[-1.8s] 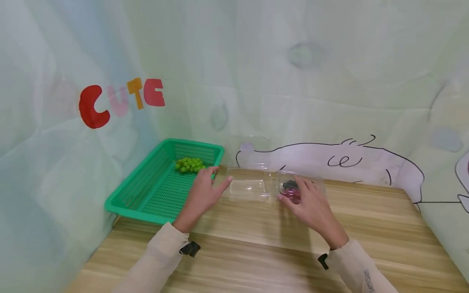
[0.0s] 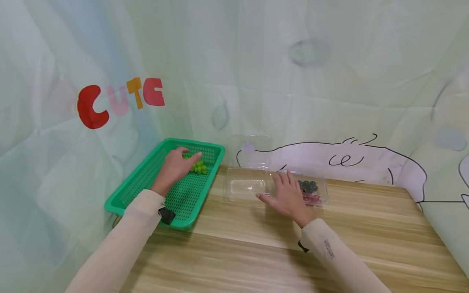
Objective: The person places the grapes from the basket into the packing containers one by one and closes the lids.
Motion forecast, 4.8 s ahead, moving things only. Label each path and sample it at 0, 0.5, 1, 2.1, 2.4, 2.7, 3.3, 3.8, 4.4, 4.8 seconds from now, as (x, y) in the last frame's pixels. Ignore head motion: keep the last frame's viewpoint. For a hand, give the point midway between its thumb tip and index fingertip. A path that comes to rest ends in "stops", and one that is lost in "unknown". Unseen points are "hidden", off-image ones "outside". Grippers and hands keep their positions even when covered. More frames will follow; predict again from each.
left hand: (187, 152) (184, 150) (184, 148) (184, 145) (182, 146) (180, 147) (177, 149) (177, 159) stops

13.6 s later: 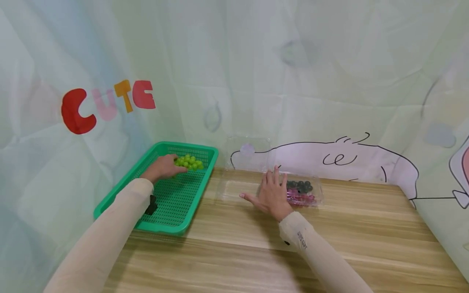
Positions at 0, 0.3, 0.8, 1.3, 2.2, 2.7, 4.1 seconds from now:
bunch of green grapes: (188, 163) (191, 161) (195, 159) (202, 156) (218, 155) (228, 151) (243, 156)
left hand: (176, 163) (178, 161) (183, 159) (191, 157) (205, 155) (215, 152) (229, 157)

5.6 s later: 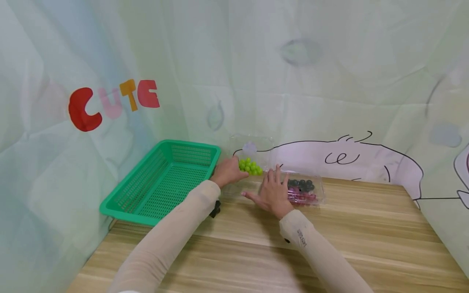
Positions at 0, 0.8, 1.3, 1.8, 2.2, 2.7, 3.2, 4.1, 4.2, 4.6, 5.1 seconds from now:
bunch of green grapes: (248, 167) (250, 172) (250, 175) (250, 179) (250, 180) stops
left hand: (235, 171) (237, 174) (237, 176) (237, 179) (237, 182) stops

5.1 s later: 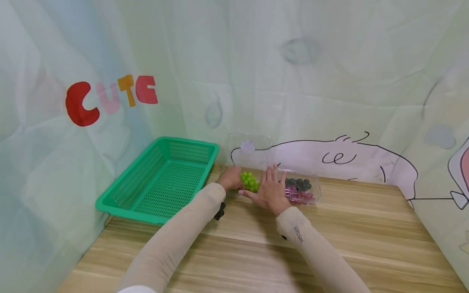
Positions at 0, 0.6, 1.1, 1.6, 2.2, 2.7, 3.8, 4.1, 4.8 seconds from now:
left hand: (234, 183) (234, 184) (234, 183) (234, 184) (238, 179) (237, 168) (227, 171) (224, 172) (212, 181)

